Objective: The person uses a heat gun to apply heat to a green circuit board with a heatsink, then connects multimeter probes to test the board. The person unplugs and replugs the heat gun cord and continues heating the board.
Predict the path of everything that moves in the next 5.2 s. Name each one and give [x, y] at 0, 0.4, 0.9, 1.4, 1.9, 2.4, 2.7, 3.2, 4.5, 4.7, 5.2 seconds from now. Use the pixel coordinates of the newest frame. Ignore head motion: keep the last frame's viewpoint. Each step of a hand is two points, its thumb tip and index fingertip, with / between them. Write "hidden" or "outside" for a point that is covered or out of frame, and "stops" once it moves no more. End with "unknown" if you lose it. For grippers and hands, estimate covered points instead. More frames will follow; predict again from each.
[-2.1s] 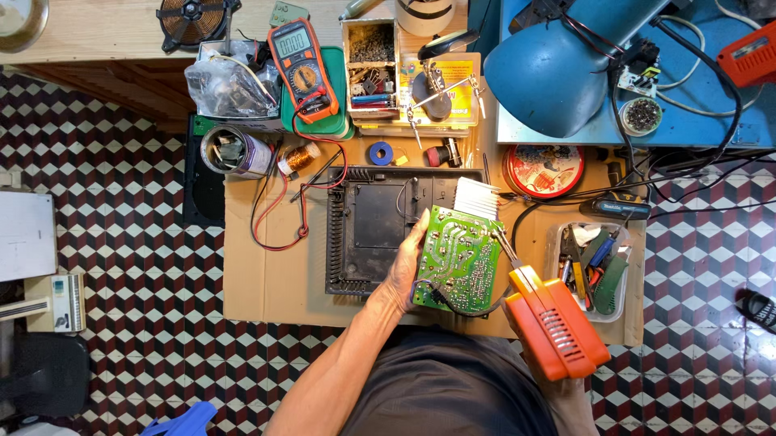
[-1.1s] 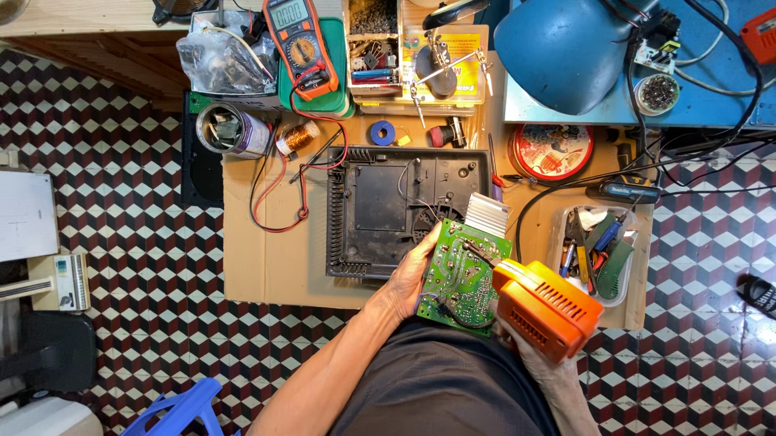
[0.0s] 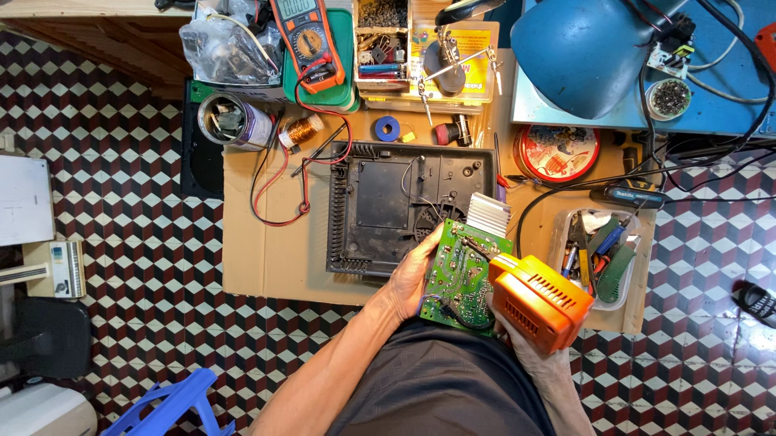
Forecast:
orange soldering heat gun: [540, 303] [541, 304] [545, 287] [557, 281] [559, 283] stops
left hand: [441, 225]/[473, 234] [443, 226]/[473, 233] [441, 226]/[474, 238] [449, 225]/[477, 233] [447, 226]/[473, 235] [447, 230]/[467, 232] [446, 234]/[464, 232] stops
right hand: [508, 295]/[525, 275] [507, 294]/[523, 277] [499, 297]/[505, 282] [514, 288]/[503, 281] [514, 292]/[504, 283] stops

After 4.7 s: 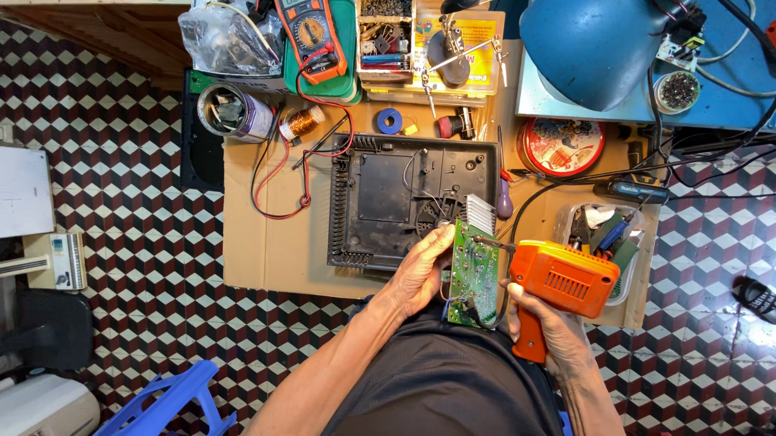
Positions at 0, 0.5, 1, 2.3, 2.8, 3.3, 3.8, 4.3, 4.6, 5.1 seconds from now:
green circuit board with heatsink: [474, 271] [476, 270] [484, 273] [478, 266] [478, 265] [477, 265] [479, 265] [471, 265] [464, 271] [456, 278]
orange soldering heat gun: [559, 282] [563, 282] [563, 285] [567, 286] [564, 289] [560, 293] [563, 292] [562, 283] [564, 290] [558, 315]
left hand: [450, 232]/[459, 232] [449, 229]/[461, 229] [457, 231]/[477, 231] [449, 214]/[487, 225] [451, 217]/[487, 227] [451, 219]/[473, 221] [452, 219]/[473, 221] [447, 215]/[470, 219] [448, 219]/[467, 226] [444, 223]/[468, 237]
right hand: [513, 292]/[506, 282] [517, 291]/[510, 280] [517, 292]/[509, 282] [510, 294]/[511, 280] [509, 297]/[512, 282] [506, 297]/[510, 287] [507, 298]/[512, 288] [509, 293]/[512, 278] [510, 299]/[521, 274] [513, 309]/[531, 278]

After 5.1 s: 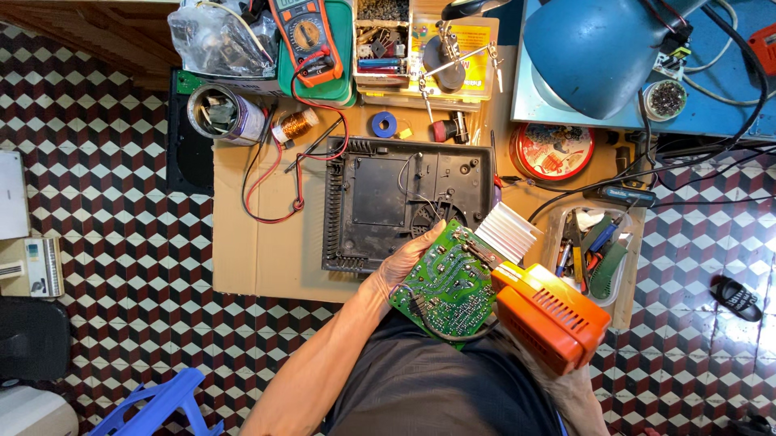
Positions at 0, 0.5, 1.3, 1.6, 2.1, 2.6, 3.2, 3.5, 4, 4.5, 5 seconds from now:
orange soldering heat gun: [550, 316] [554, 315] [558, 313] [561, 313] [558, 313] [564, 314] [559, 315] [556, 318] [559, 319] [565, 315] [566, 321]
right hand: [506, 311]/[523, 280] [508, 312]/[525, 281] [508, 315]/[528, 283] [509, 315]/[530, 283] [508, 315]/[530, 282] [506, 317]/[526, 285] [509, 317]/[529, 286] [508, 318]/[527, 287] [507, 318]/[526, 288] [512, 321]/[531, 292] [509, 320]/[526, 295]

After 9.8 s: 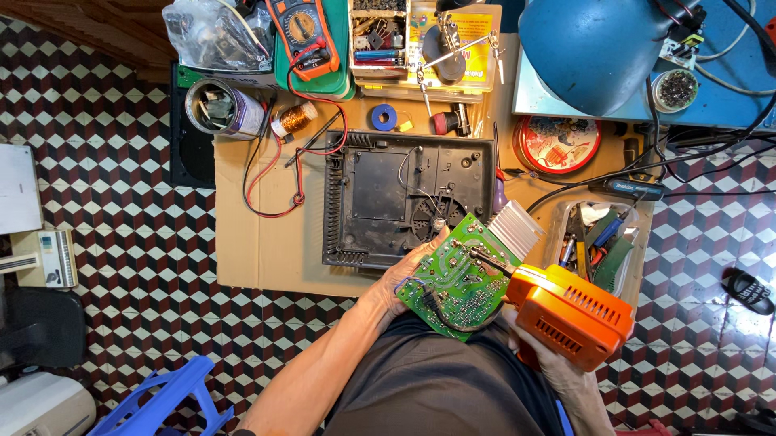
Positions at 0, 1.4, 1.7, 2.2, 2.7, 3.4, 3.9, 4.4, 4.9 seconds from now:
green circuit board with heatsink: [462, 272] [464, 274] [464, 274] [463, 274] [465, 273] [493, 279] [502, 278] stops
orange soldering heat gun: [569, 315] [574, 306] [574, 306] [575, 306] [576, 305] [580, 326] [594, 317] stops
left hand: [441, 228]/[473, 238] [444, 226]/[488, 236] [446, 226]/[493, 244] [446, 227]/[490, 243] [444, 231]/[477, 233] [470, 257]/[497, 232] [487, 253]/[512, 231] [484, 252]/[509, 232] [482, 250]/[505, 232]
right hand: [510, 318]/[520, 294] [517, 314]/[515, 295] [518, 314]/[515, 296] [517, 314]/[514, 296] [517, 314]/[513, 294] [539, 327]/[536, 307] [548, 322]/[544, 307] stops

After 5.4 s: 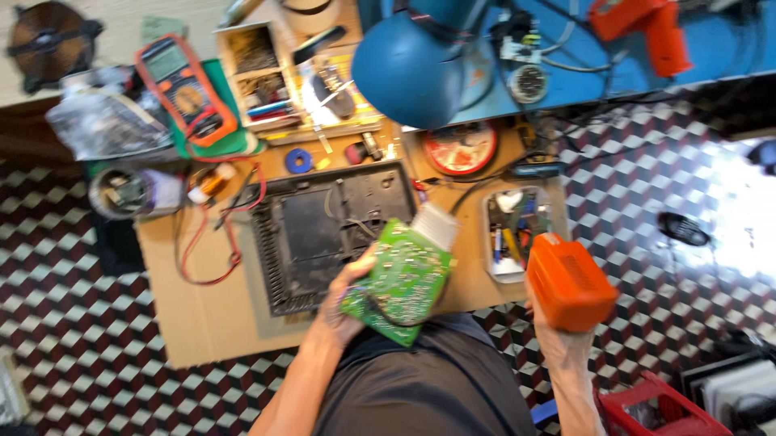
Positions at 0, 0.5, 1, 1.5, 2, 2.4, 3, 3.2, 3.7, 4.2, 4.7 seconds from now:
green circuit board with heatsink: [401, 279] [367, 267] [373, 258] [365, 262] [378, 251] [371, 241] [361, 250] [345, 262] [339, 269] [339, 269] [335, 258]
orange soldering heat gun: [570, 283] [532, 245] stops
left hand: [371, 260]/[390, 240] [347, 258]/[359, 226] [356, 269]/[336, 221] [336, 252]/[346, 226] [350, 233]/[358, 215] [349, 226]/[353, 211] [333, 239]/[340, 232] [307, 253]/[319, 249] [243, 245]/[249, 237] [229, 232]/[229, 227] [191, 286]/[169, 291]
right hand: [527, 288]/[548, 265] [541, 266]/[569, 248] [404, 248]/[396, 238] [361, 256]/[366, 243] [372, 234]/[375, 227] [401, 232]/[405, 223] [349, 242]/[356, 225] [326, 261]/[333, 245] [171, 194]/[183, 182] [242, 227]/[256, 216] [284, 294]/[296, 283]

